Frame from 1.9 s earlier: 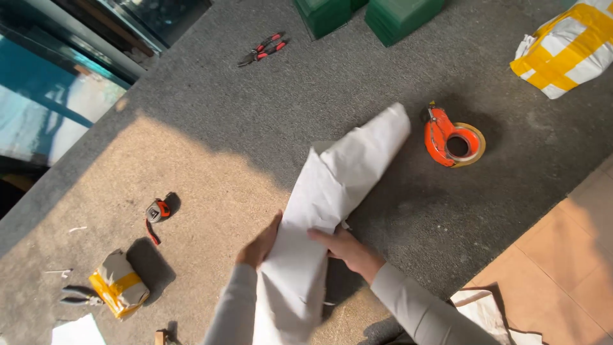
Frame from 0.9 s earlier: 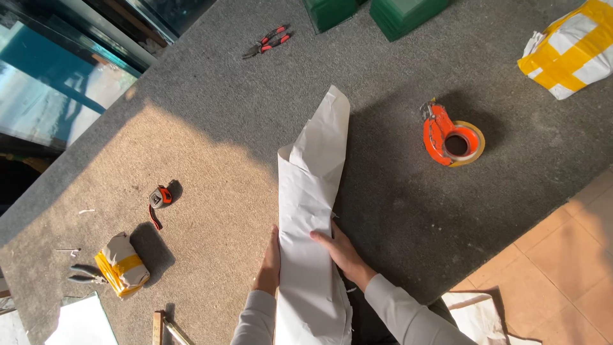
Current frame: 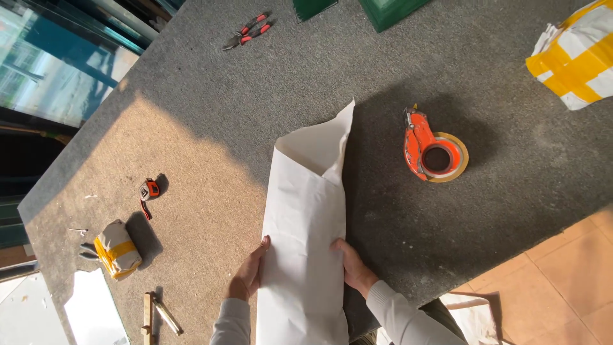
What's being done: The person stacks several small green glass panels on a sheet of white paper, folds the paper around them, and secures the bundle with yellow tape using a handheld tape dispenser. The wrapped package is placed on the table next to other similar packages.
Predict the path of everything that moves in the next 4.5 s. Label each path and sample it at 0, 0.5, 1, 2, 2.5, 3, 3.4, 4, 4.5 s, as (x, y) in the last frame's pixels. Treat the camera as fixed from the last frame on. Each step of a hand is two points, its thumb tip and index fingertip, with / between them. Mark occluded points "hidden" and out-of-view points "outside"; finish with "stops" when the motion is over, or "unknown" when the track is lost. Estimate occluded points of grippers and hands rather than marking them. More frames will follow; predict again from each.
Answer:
white paper-wrapped bundle: (304, 249) (311, 247) (306, 249) (307, 265) (306, 273) (310, 271) (316, 257) (313, 281) (307, 303)
left hand: (266, 238)/(283, 247) (279, 241)/(298, 250) (287, 241)/(292, 222) (302, 232)/(308, 224) (299, 242)/(291, 232) (313, 261)/(308, 229) (314, 265)/(309, 232) (215, 213)/(240, 207) (337, 217)/(329, 235)
right hand: (330, 246)/(325, 244) (344, 242)/(348, 227) (311, 241)/(344, 213) (320, 234)/(325, 232) (314, 245)/(305, 224) (353, 184)/(344, 177) (322, 183)/(306, 194) (297, 225)/(305, 236) (293, 292)/(297, 254)

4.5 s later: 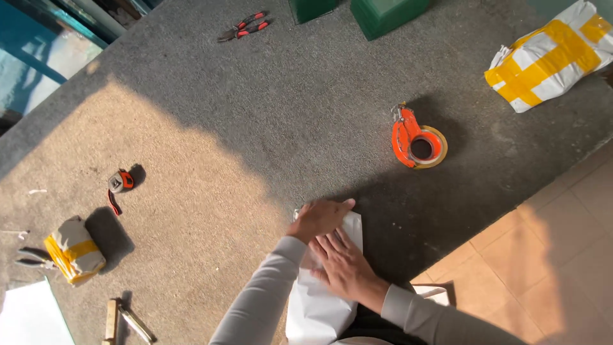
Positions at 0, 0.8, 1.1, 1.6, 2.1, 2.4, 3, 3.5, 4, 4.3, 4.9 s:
white paper-wrapped bundle: (324, 283) (328, 271) (321, 265) (324, 263) (326, 268) (324, 272) (324, 270) (311, 268) (318, 266) (320, 269) (323, 259)
left hand: (352, 197)/(339, 218) (355, 236)/(330, 215) (375, 268)/(371, 227) (348, 307)/(304, 305) (355, 302)/(323, 288) (356, 301)/(318, 287) (360, 304)/(316, 289) (352, 300)/(313, 287) (351, 301)/(312, 286) (355, 303)/(317, 283) (357, 294)/(320, 281)
right hand: (306, 275)/(308, 237) (290, 206)/(298, 225) (352, 199)/(341, 218) (409, 247)/(386, 254) (352, 264)/(340, 242) (370, 305)/(352, 250) (231, 229)/(214, 196) (220, 230)/(221, 231) (352, 282)/(342, 232) (335, 275)/(325, 236) (363, 269)/(347, 245)

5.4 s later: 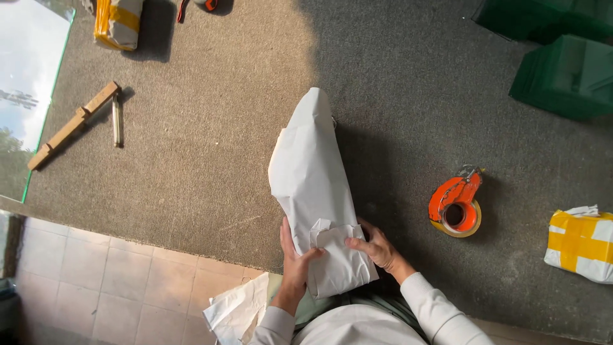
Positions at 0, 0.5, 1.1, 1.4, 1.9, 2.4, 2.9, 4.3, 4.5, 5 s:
white paper-wrapped bundle: (319, 206) (331, 205) (353, 192) (383, 190) (403, 187) (411, 180) (409, 177) (415, 171) (412, 172) (419, 169)
left hand: (320, 252)/(286, 219) (340, 248)/(295, 220) (357, 228)/(320, 218) (369, 218)/(376, 223) (460, 217)/(416, 199) (468, 234)/(450, 209) (409, 210)/(373, 188) (416, 207)/(372, 182) (414, 206)/(373, 182) (422, 205)/(385, 180)
right hand: (347, 240)/(339, 219) (364, 236)/(377, 210) (361, 260)/(381, 216) (406, 245)/(401, 214) (445, 222)/(433, 224) (461, 200)/(446, 201) (425, 198)/(441, 175) (408, 43)/(401, 26) (404, 125)/(385, 119) (454, 159)/(457, 137)

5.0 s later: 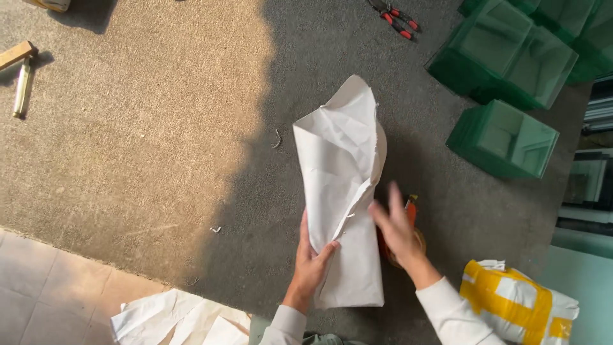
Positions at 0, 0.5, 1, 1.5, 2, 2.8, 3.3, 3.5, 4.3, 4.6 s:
white paper-wrapped bundle: (342, 201) (340, 209) (347, 232) (349, 234) (360, 233) (362, 261) (370, 274) (373, 275) (347, 300) (340, 300)
orange tape dispenser with yellow tape: (410, 225) (410, 225) (410, 225) (410, 225) (410, 225) (410, 225) (410, 225) (410, 225) (410, 225) (427, 257)
left hand: (337, 240)/(308, 207) (345, 242)/(314, 203) (344, 243)/(323, 205) (350, 245)/(343, 204) (347, 244)/(345, 222) (336, 231)/(322, 197) (340, 209)/(348, 202) (394, 235)/(388, 216) (339, 294)/(357, 269) (332, 301)/(360, 270)
right hand: (372, 197)/(382, 175) (349, 211)/(349, 201) (351, 226)/(363, 230) (349, 230)/(364, 232) (355, 158)/(355, 153) (345, 220)/(346, 222) (349, 263)/(357, 229) (349, 306)/(360, 270) (373, 335)/(364, 319) (388, 247)/(403, 248)

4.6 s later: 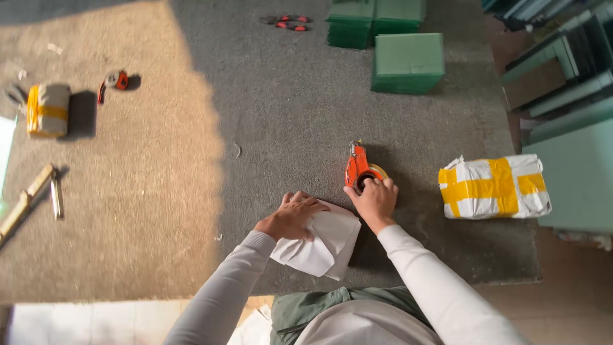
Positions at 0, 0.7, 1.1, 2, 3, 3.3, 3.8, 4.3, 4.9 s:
white paper-wrapped bundle: (319, 240) (316, 241) (306, 239) (315, 239) (314, 237) (311, 236) (316, 219) (322, 208) (337, 193)
orange tape dispenser with yellow tape: (363, 172) (346, 241) (309, 246) (277, 323) (286, 307) (286, 305) (290, 285) (305, 249) (319, 223)
left hand: (312, 243)/(326, 210) (314, 236)/(316, 210) (307, 229)/(317, 200) (307, 224)/(317, 209) (316, 256)/(337, 217) (296, 280)/(340, 236) (302, 254)/(348, 210) (323, 204)/(347, 180) (335, 169)/(345, 166)
right hand: (346, 186)/(364, 183) (357, 240)/(355, 234) (311, 248)/(312, 246) (278, 336)/outside (283, 307)/(285, 321) (285, 312)/(283, 321) (292, 291)/(288, 302) (301, 251)/(302, 265) (316, 226)/(317, 238)

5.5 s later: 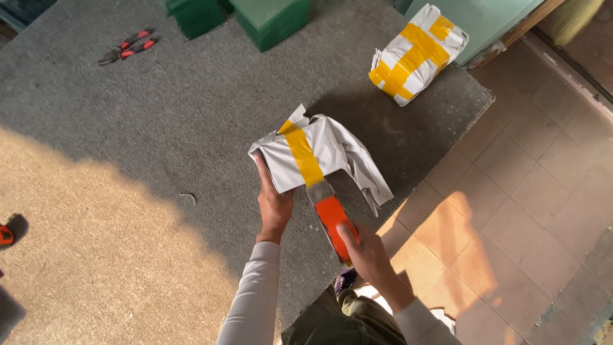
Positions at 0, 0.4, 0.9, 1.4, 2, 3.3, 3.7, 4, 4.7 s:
white paper-wrapped bundle: (306, 153) (302, 155) (302, 155) (313, 153) (303, 152) (301, 144) (294, 126) (285, 105) (283, 98)
orange tape dispenser with yellow tape: (335, 225) (348, 268) (359, 258) (370, 265) (380, 270) (331, 194) (325, 182) (315, 150) (307, 168)
left hand: (294, 185)/(254, 154) (355, 215)/(362, 204) (373, 219)/(334, 203) (375, 187)/(359, 184) (301, 197)/(302, 192) (293, 176)/(257, 129) (282, 144)/(246, 108) (260, 95)/(241, 95) (274, 97)/(285, 85)
right hand: (337, 221)/(345, 233) (352, 249)/(356, 261) (364, 262)/(377, 283) (377, 259)/(385, 282) (390, 267)/(398, 292) (332, 190)/(342, 207) (330, 178)/(338, 197) (319, 147)/(323, 166) (308, 168)/(313, 188)

